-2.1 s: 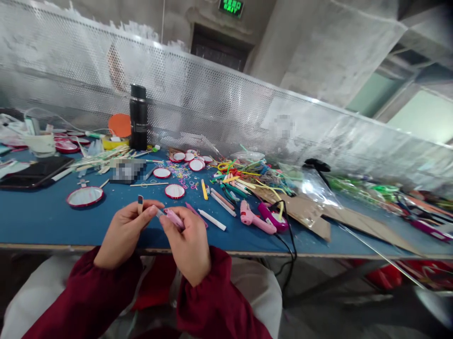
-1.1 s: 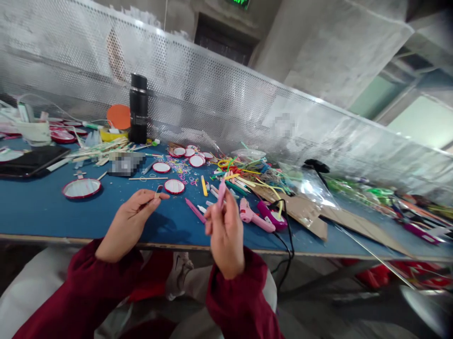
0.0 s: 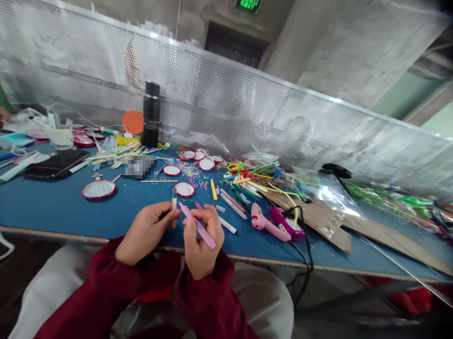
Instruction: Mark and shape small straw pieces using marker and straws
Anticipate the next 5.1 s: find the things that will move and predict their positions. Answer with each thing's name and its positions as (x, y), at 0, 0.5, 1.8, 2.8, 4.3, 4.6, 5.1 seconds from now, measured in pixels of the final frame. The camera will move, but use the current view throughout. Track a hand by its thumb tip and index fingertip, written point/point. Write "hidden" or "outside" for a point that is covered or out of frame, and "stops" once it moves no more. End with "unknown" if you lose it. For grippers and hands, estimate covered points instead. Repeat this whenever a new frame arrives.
pink marker: (198, 227) (192, 229) (190, 229) (190, 229) (189, 230) (188, 229) (195, 225)
right hand: (192, 217)/(189, 216) (186, 219)/(187, 223) (185, 220)/(185, 224) (186, 220)/(184, 224) (187, 219)/(185, 224) (184, 219)/(183, 224) (187, 218)/(184, 211)

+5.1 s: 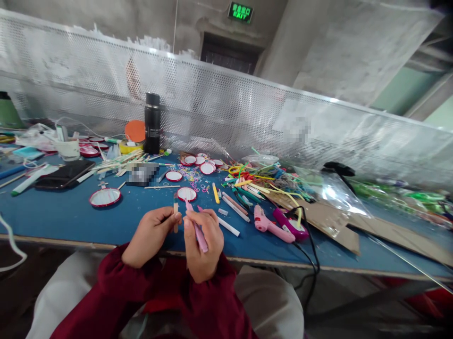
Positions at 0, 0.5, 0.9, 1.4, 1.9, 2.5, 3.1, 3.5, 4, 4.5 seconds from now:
left hand: (181, 212)/(174, 229) (184, 216)/(178, 231) (183, 213)/(178, 226) (184, 215)/(182, 226) stops
right hand: (190, 222)/(187, 215) (194, 223)/(188, 218) (191, 224)/(189, 223) (193, 223)/(187, 222) (194, 222)/(191, 228) stops

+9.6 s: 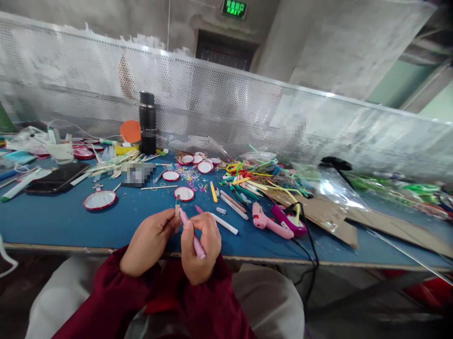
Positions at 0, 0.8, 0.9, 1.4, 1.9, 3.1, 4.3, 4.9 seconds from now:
pink marker: (193, 234) (192, 233) (191, 232) (191, 232) (191, 231) (190, 232) (191, 233) (197, 223)
right hand: (190, 223)/(187, 231) (191, 222)/(188, 230) (190, 222)/(187, 230) (190, 221)/(187, 230) (191, 220)/(187, 230) (189, 221)/(187, 231) (188, 221)/(186, 230) (189, 217)/(186, 210)

